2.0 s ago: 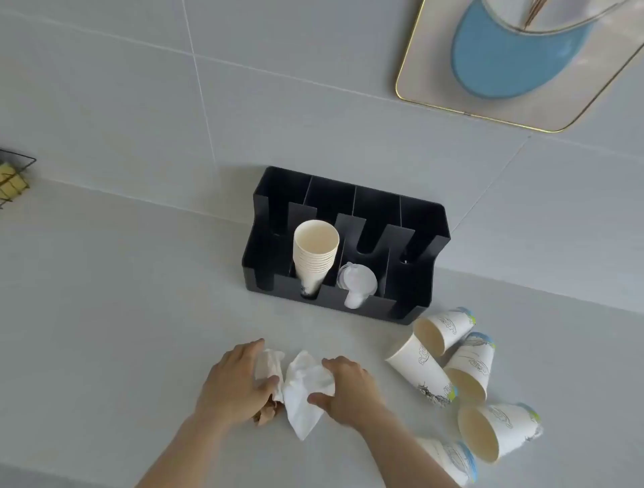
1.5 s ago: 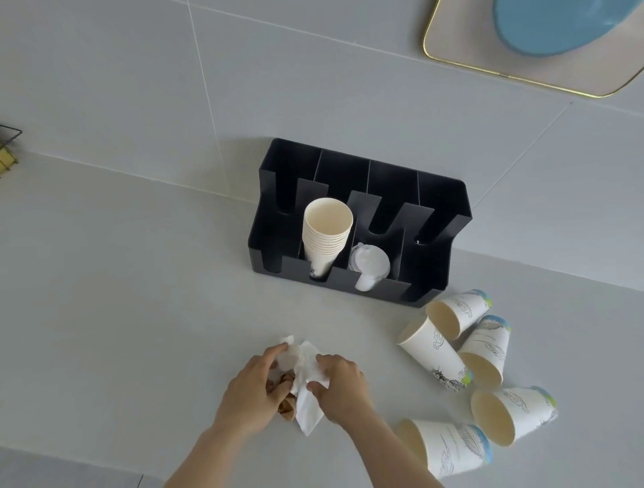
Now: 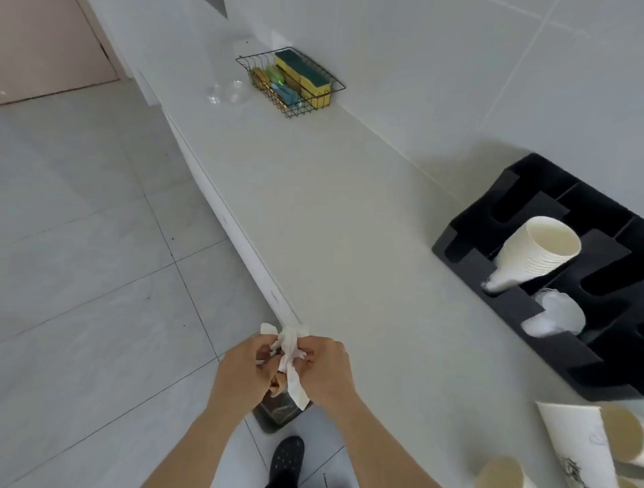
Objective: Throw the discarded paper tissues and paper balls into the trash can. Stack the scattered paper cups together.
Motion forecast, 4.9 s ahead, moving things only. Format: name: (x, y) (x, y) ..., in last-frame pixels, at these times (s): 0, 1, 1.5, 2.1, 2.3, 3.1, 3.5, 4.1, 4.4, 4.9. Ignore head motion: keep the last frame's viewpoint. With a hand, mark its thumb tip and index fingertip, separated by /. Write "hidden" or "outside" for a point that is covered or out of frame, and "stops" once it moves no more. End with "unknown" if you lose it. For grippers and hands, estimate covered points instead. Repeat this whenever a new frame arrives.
crumpled white tissues and brown paper ball: (287, 364) (271, 390) (270, 376) (256, 371) (256, 371) hidden hidden hidden hidden hidden
white printed paper cup: (505, 476) (505, 476) (505, 476) (505, 476) (505, 476) (505, 476) (505, 476) outside outside (542, 465)
left hand: (283, 358)/(284, 347) (271, 392)/(270, 388) (262, 385)/(261, 379) (237, 358)/(232, 345) (235, 333)/(231, 313) (453, 335)/(454, 297) (606, 475)/(601, 413) outside/(552, 476) outside/(563, 476) outside/(603, 430)
right hand: (303, 356)/(293, 362) (277, 390)/(271, 393) (281, 386)/(282, 376) (256, 370)/(267, 352) (251, 351)/(262, 334) (505, 391)/(525, 381) outside outside outside outside

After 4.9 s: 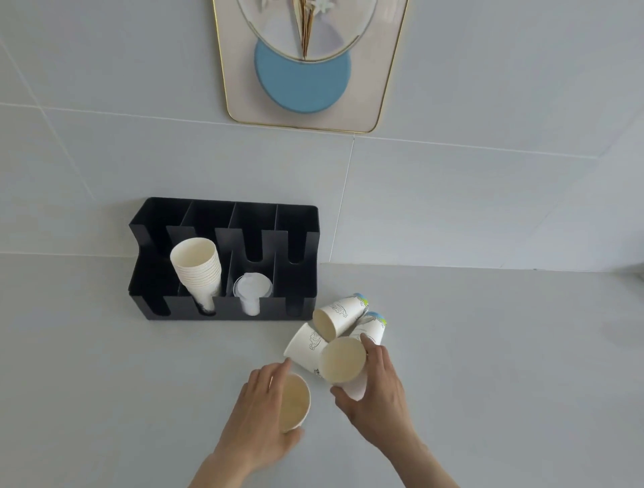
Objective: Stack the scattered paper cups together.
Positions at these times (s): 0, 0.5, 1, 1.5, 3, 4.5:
white printed paper cup: (293, 403) (291, 416) (281, 411) (268, 394) (275, 402) (315, 382)
white printed paper cup: (345, 366) (309, 378) (291, 394) (272, 390) hidden hidden
white printed paper cup: (307, 348) (307, 348) (307, 348) (301, 351) (278, 388) (310, 374)
white printed paper cup: (369, 329) (369, 329) (369, 329) (369, 329) (369, 329) (350, 319)
left hand: (306, 422)/(289, 353) (315, 434)/(293, 360) (303, 424)/(282, 358) (286, 416)/(260, 357) (293, 417)/(265, 355) (325, 401)/(297, 345)
right hand: (332, 393)/(357, 340) (296, 407)/(323, 342) (288, 405)/(307, 358) (299, 368)/(313, 334) (274, 412)/(284, 356) (347, 344)/(361, 296)

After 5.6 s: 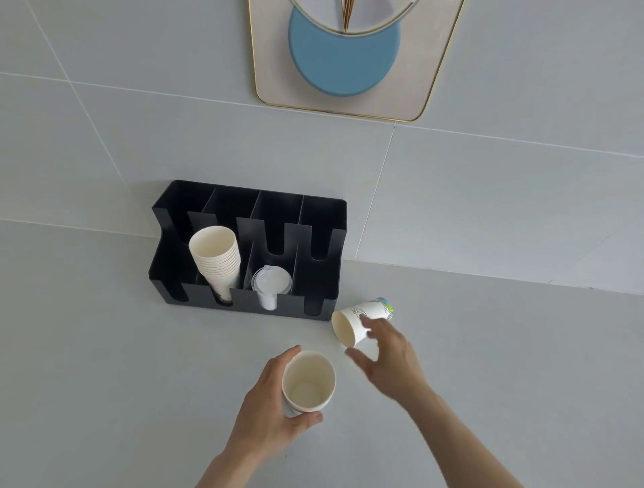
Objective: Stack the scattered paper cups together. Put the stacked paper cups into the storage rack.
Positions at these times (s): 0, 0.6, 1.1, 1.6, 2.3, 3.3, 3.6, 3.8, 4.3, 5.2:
white printed paper cup: (305, 395) (310, 396) (311, 395) (306, 403) (310, 403) (302, 387) (263, 304) (238, 245) (198, 208) (206, 257)
white printed paper cup: (360, 321) (366, 322) (362, 310) (316, 374) (315, 384) (304, 360) (270, 268) (244, 201) (199, 167) (207, 230)
left hand: (324, 419)/(299, 348) (329, 419)/(302, 351) (330, 420)/(302, 351) (332, 419)/(305, 356) (333, 422)/(302, 354) (280, 347)/(286, 360) (251, 253)/(255, 266) (224, 181)/(227, 199) (179, 148)/(185, 163) (191, 221)/(195, 226)
right hand: (345, 353)/(360, 319) (369, 357)/(347, 316) (353, 331)/(375, 287) (308, 400)/(330, 336) (323, 394)/(330, 343) (336, 355)/(327, 363) (306, 268)/(295, 276) (280, 196)/(273, 210) (234, 165)/(232, 177) (234, 229)/(234, 229)

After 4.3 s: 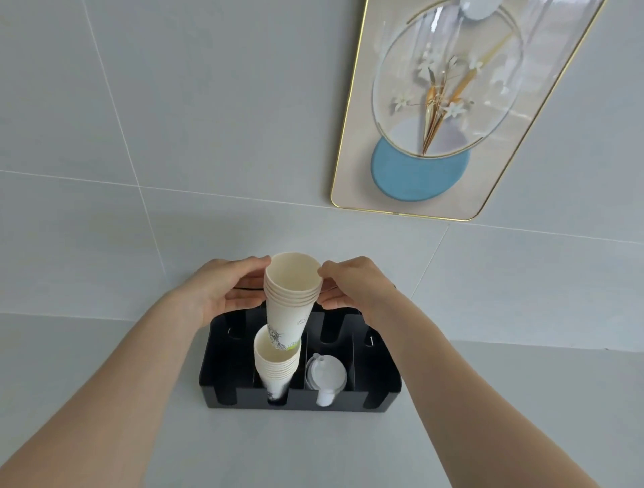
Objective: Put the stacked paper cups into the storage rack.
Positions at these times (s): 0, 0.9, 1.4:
white printed paper cup: (289, 320) (276, 362) (276, 362)
white printed paper cup: (293, 280) (279, 333) (278, 333)
left hand: (273, 261)/(273, 272) (258, 323)/(261, 326) (258, 321)/(259, 325)
right hand: (324, 273)/(318, 284) (302, 327)/(298, 326) (302, 323)/(297, 327)

